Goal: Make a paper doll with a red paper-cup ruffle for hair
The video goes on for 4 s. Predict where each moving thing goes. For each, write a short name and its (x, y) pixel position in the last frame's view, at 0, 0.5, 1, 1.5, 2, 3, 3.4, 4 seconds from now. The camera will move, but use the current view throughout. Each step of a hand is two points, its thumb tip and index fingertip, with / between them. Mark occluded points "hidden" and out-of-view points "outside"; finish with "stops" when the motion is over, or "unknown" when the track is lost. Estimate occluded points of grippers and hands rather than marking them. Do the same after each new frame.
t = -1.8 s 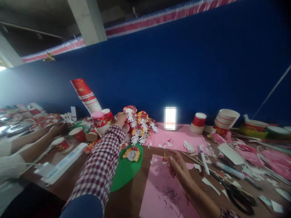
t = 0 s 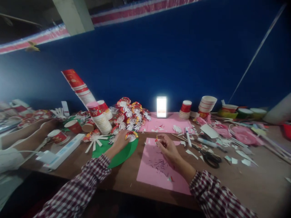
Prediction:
white rectangular paper piece: (209, 131) (209, 131) (209, 131) (207, 129) (193, 137) (160, 155) stops
left hand: (129, 138)/(131, 132) (126, 137)/(128, 132) (144, 139)/(144, 134) (162, 142)/(164, 138) (158, 137)/(159, 135) (157, 153)/(161, 149) (158, 157)/(163, 159) (157, 156)/(160, 158)
right hand: (157, 142)/(157, 137) (153, 151)/(152, 142) (158, 144)/(157, 137) (211, 135)/(214, 133) (203, 130)/(202, 129) (172, 164)/(168, 161) (172, 161)/(169, 159) (167, 156)/(171, 157)

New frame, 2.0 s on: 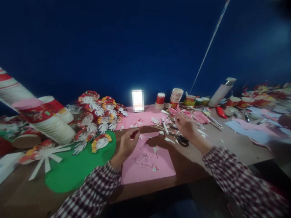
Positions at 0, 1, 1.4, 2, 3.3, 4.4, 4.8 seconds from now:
white rectangular paper piece: (169, 125) (142, 150) (144, 151) (144, 150) (139, 150) (142, 154) (145, 150)
left hand: (139, 133)/(140, 130) (139, 149)/(143, 143) (140, 152)/(146, 152) (140, 152)/(143, 152) (137, 141)/(136, 132) (138, 142)/(138, 134) (144, 158)/(146, 157)
right hand: (177, 119)/(176, 117) (155, 155)/(151, 154) (155, 153)/(152, 151) (150, 149)/(153, 149) (138, 151)/(146, 159) (148, 154)/(148, 150) (152, 156)/(151, 149)

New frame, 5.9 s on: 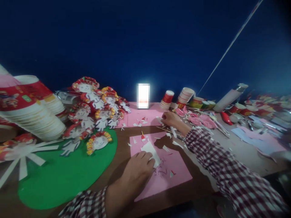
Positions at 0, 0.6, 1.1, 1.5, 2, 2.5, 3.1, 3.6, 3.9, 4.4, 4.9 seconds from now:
white doll body cutout: (161, 121) (157, 131) (149, 151) (149, 151) (150, 152) (152, 153) (152, 153) (151, 153) (150, 152) (151, 153) (154, 155)
left hand: (152, 167)/(152, 165) (151, 167)/(151, 168) (150, 169)/(151, 172) (151, 168)/(154, 163) (150, 170)/(151, 170) (152, 169)/(151, 165) (150, 170)/(152, 163) (150, 170)/(152, 167) stops
right hand: (163, 121)/(163, 119) (160, 128)/(162, 128) (156, 149)/(158, 149) (154, 150)/(155, 150) (155, 151)/(154, 150) (156, 151)/(154, 151) (155, 152)/(154, 151) (156, 152)/(154, 152) (156, 152)/(154, 152) (156, 151)/(154, 152) (156, 149)/(154, 152)

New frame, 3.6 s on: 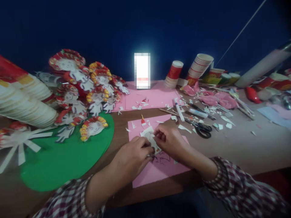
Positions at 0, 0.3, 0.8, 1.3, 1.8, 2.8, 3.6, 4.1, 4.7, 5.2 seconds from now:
white doll body cutout: (151, 139) (150, 138) (151, 138) (154, 141) (154, 142) (153, 145) (153, 144) (153, 142) stops
left hand: (151, 157)/(153, 153) (151, 156)/(153, 153) (151, 156)/(154, 152) (151, 157)/(154, 152) (150, 156)/(152, 151) (146, 145)/(148, 143) (151, 148)/(151, 148) stops
right hand: (158, 137)/(155, 137) (158, 137)/(155, 138) (157, 137)/(155, 137) (157, 134)/(155, 137) (157, 135)/(154, 137) (154, 143)/(151, 139) (154, 143)/(150, 140) (155, 143)/(151, 137) (154, 142)/(151, 137) (153, 147)/(151, 137)

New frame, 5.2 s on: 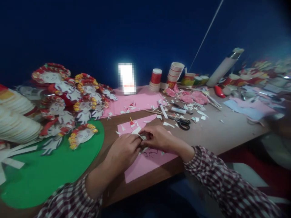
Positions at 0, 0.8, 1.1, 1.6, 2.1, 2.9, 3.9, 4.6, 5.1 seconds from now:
white marker pen: (163, 111) (163, 111) (163, 111) (161, 106) (149, 109) (148, 133) (179, 117) (162, 135) (164, 141)
small marker cap: hidden hidden hidden hidden hidden (140, 133) hidden (146, 152) (154, 149)
left hand: (140, 147)/(140, 145) (136, 147)/(141, 147) (139, 147)/(143, 144) (140, 147)/(143, 143) (138, 144)/(142, 139) (140, 131)/(136, 133) (85, 134)/(79, 145) (147, 144)/(145, 145) (155, 153)/(157, 156)
right hand: (142, 144)/(140, 136) (149, 130)/(147, 128) (161, 108)/(164, 106) (159, 103)/(157, 103) (154, 115)/(149, 109) (153, 136)/(151, 133) (184, 120)/(185, 123) (155, 142)/(153, 135) (157, 152)/(156, 149)

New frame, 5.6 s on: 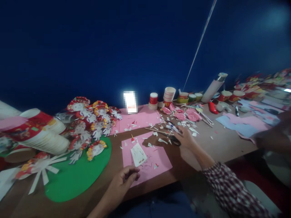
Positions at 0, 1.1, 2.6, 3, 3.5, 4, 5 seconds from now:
white marker pen: (175, 129) (176, 127) hidden hidden (160, 138) (152, 146) (174, 123)
white and blue glue stick: hidden (170, 126) (134, 161) (136, 162) (142, 162) (143, 163) (163, 130)
left hand: (138, 173)/(139, 171) (134, 177)/(136, 176) (138, 162)/(138, 158) (139, 162)/(140, 158) (143, 164)/(144, 159) (142, 167)/(145, 161) (137, 165)/(138, 159)
right hand: (173, 131)/(172, 130) (172, 128)/(172, 125) (188, 126)/(189, 127) (196, 126)/(197, 125) (154, 142)/(153, 142) (147, 151)/(142, 148) (167, 126)/(166, 125)

